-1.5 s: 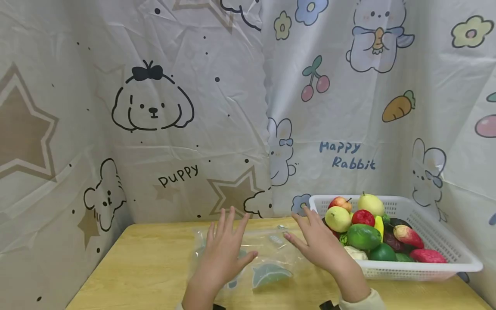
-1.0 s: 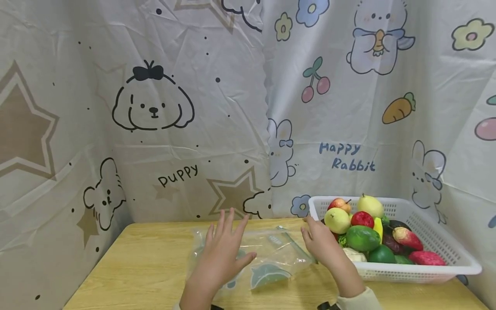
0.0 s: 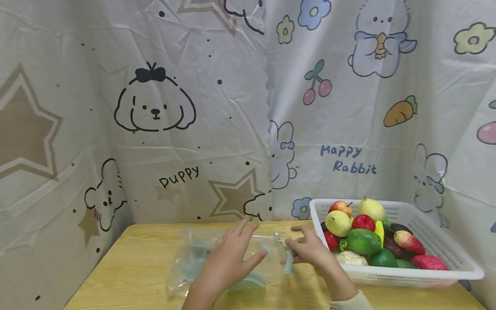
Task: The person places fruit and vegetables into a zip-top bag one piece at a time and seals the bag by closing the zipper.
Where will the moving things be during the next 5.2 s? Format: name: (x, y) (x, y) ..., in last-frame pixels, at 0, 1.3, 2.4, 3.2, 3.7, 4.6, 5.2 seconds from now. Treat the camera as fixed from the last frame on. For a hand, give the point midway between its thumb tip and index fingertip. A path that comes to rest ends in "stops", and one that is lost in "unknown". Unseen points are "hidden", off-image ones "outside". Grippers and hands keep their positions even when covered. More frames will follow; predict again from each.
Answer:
clear zip-top bag: (231, 263) (248, 248) (248, 242) (252, 243) (249, 234) (246, 240) (257, 235)
large mottled green fruit: (363, 242) (363, 242) (363, 242) (358, 239) (354, 238) (291, 219) (287, 221)
left hand: (258, 232) (245, 241) (262, 248) (264, 235) (256, 218) (254, 228) (262, 225)
right hand: (281, 230) (260, 257) (278, 230) (319, 215) (346, 235) (284, 216) (279, 221)

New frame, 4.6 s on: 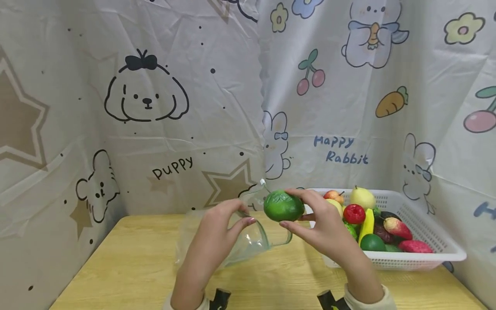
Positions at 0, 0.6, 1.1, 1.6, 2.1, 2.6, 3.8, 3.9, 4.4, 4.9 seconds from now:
clear zip-top bag: (240, 228) (251, 222) (253, 227) (246, 227) (243, 227) (248, 228) (250, 230) (250, 232) (250, 228) (254, 226)
pale yellow round pear: (333, 208) (333, 208) (333, 208) (333, 208) (328, 211) (327, 214) (289, 210) (281, 215) (273, 229) (239, 239)
left hand: (248, 217) (256, 213) (251, 207) (248, 201) (247, 212) (247, 202) stops
right hand: (277, 205) (273, 210) (298, 190) (323, 193) (316, 213) (319, 213) (284, 201) (274, 210) (274, 207) (276, 204)

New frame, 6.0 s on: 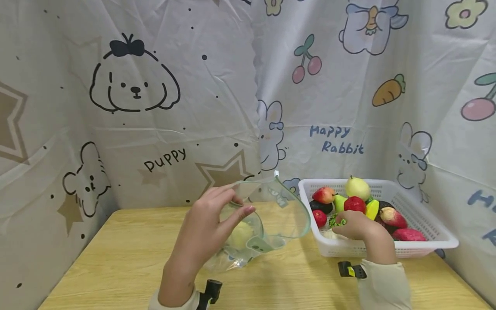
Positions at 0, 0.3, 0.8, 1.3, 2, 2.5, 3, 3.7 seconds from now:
cream-white cabbage: (332, 234) (328, 231) (327, 229) (327, 226) (300, 193) (285, 206) (242, 243) (242, 247)
right hand: (325, 226) (317, 231) (316, 229) (315, 221) (296, 190) (274, 203) (275, 200) (297, 192)

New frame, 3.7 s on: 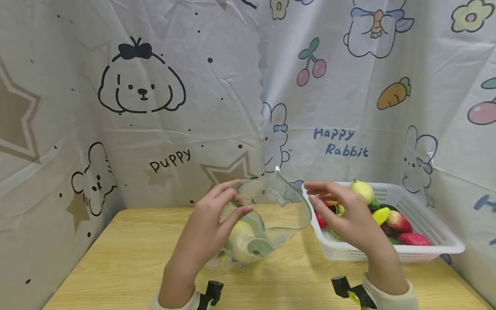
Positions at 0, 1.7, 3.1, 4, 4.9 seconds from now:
cream-white cabbage: (246, 247) (248, 247) hidden (246, 250) (238, 256)
dark green lime: hidden hidden (303, 189) (289, 199) (256, 251)
right hand: (301, 193) (342, 236) (294, 190) (280, 200) (281, 197)

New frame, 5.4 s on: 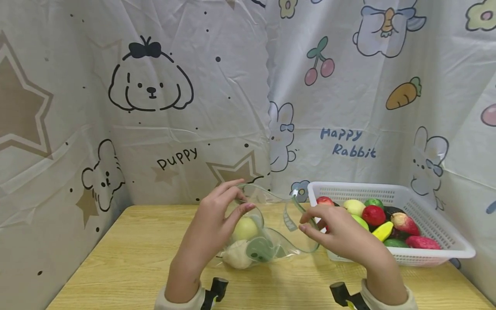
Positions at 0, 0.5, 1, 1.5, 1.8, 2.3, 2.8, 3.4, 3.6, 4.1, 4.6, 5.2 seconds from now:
clear zip-top bag: (267, 229) (253, 213) (255, 212) (263, 229) (264, 228) (266, 229) stops
large mottled green fruit: hidden (226, 243) (230, 256) (229, 268) stops
pale yellow round pear: (246, 229) (245, 232) (245, 235) (241, 242) stops
cream-white cabbage: (239, 254) (241, 257) (256, 264) (258, 278) stops
dark green lime: (260, 250) (252, 235) (262, 234) (264, 248) (266, 248) (264, 248) (265, 250) (264, 250) (264, 250) (266, 251) (264, 249) hidden
light green pear: (360, 224) (360, 224) (360, 224) (360, 224) (351, 226) (347, 222) (347, 223) (351, 204) (351, 181) (315, 175) (302, 182) (277, 241)
left hand: (245, 206) (238, 198) (226, 178) (236, 185) (239, 185) (245, 188) (246, 202) (245, 199) (245, 199) (251, 190) (249, 188) (248, 187)
right hand: (292, 223) (273, 175) (284, 162) (323, 186) (336, 211) (342, 221) (337, 221) (340, 198) (344, 178) (315, 183) (306, 190) (306, 198)

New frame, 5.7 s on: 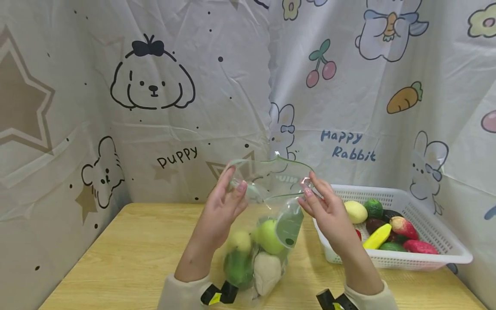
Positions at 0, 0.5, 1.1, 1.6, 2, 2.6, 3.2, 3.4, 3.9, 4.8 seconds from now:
large mottled green fruit: (237, 268) (242, 253) stops
pale yellow round pear: (240, 244) (245, 228) (244, 227) (243, 230) (244, 230) (245, 233) (247, 233) (247, 233) hidden hidden
cream-white cabbage: (267, 271) (268, 258) stops
light green pear: (270, 236) (273, 223) stops
bumpy green artichoke: (336, 239) (336, 239) (336, 239) (334, 236) (337, 233) (329, 172) (299, 189) (294, 198) (253, 236) (252, 235)
left hand: (234, 171) (233, 180) (245, 202) (245, 209) (251, 208) (256, 212) (252, 194) (252, 193) (255, 198) (247, 207)
right hand: (300, 179) (300, 181) (323, 213) (323, 233) (325, 229) (328, 177) (296, 188) (295, 187) (296, 187) (324, 217)

